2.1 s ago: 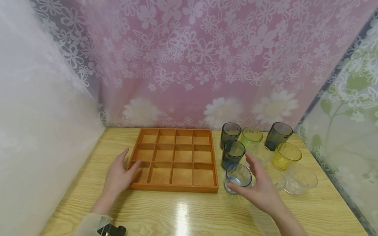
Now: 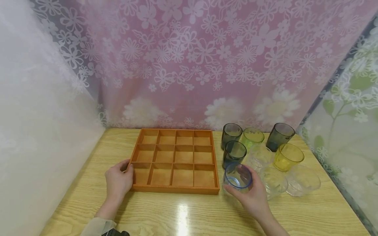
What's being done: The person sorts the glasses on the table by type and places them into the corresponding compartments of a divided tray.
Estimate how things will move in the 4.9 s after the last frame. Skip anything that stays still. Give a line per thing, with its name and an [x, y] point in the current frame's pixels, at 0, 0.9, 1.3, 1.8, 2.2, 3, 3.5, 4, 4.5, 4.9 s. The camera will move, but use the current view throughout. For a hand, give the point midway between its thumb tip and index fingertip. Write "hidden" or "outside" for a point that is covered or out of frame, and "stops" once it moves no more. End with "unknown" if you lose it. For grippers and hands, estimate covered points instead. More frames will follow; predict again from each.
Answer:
blue tinted glass: [237, 179] [232, 172] [229, 168] [219, 163] [212, 157] [198, 143] [195, 138] [188, 132] [181, 128] [174, 128]
right hand: [237, 175] [230, 169] [226, 166] [218, 161] [212, 155] [199, 141] [195, 135] [190, 129] [182, 125] [176, 126]

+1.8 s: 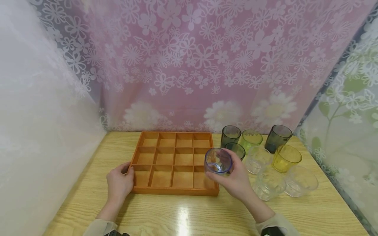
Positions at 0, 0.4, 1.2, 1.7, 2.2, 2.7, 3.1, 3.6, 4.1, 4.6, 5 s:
blue tinted glass: [218, 163] [211, 158] [198, 145] [194, 140] [188, 134] [181, 130] [174, 131] [167, 132] [167, 133] stops
right hand: [217, 161] [211, 156] [198, 142] [195, 136] [189, 131] [182, 127] [175, 128] [169, 129] [170, 131] stops

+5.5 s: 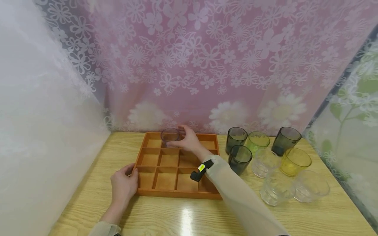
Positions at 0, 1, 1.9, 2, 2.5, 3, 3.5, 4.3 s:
right hand: [177, 133] [186, 137] [205, 139] [208, 140] [221, 142] [237, 144] [252, 150] [271, 162]

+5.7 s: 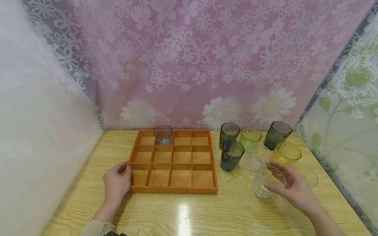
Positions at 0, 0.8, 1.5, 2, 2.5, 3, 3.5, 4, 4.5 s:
clear faceted glass: [269, 182] [269, 182] [266, 182] [261, 179] [251, 175] [234, 169] [214, 162] [194, 155] [179, 148]
right hand: [270, 173] [268, 179] [264, 178] [258, 175] [249, 172] [232, 167] [212, 161] [193, 154] [178, 147]

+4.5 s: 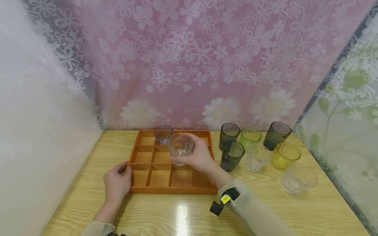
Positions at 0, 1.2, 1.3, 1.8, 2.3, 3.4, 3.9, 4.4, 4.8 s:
clear faceted glass: [181, 149] [162, 148] [162, 148] [160, 149] stops
right hand: [179, 147] [161, 146] [161, 147] [160, 149] [162, 149] [168, 148] [177, 147] [193, 148] [212, 145]

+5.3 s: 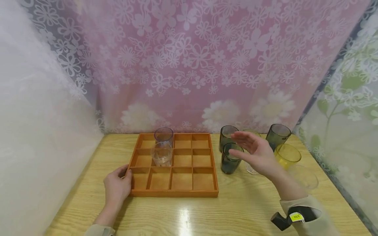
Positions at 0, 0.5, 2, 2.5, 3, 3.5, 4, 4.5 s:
clear faceted glass: [303, 178] [303, 178] [303, 178] [303, 178] [297, 179] [297, 179] [300, 178] [291, 172]
right hand: [236, 143] [262, 144] [305, 156] [304, 166] [301, 172] [300, 174] [302, 171] [294, 165]

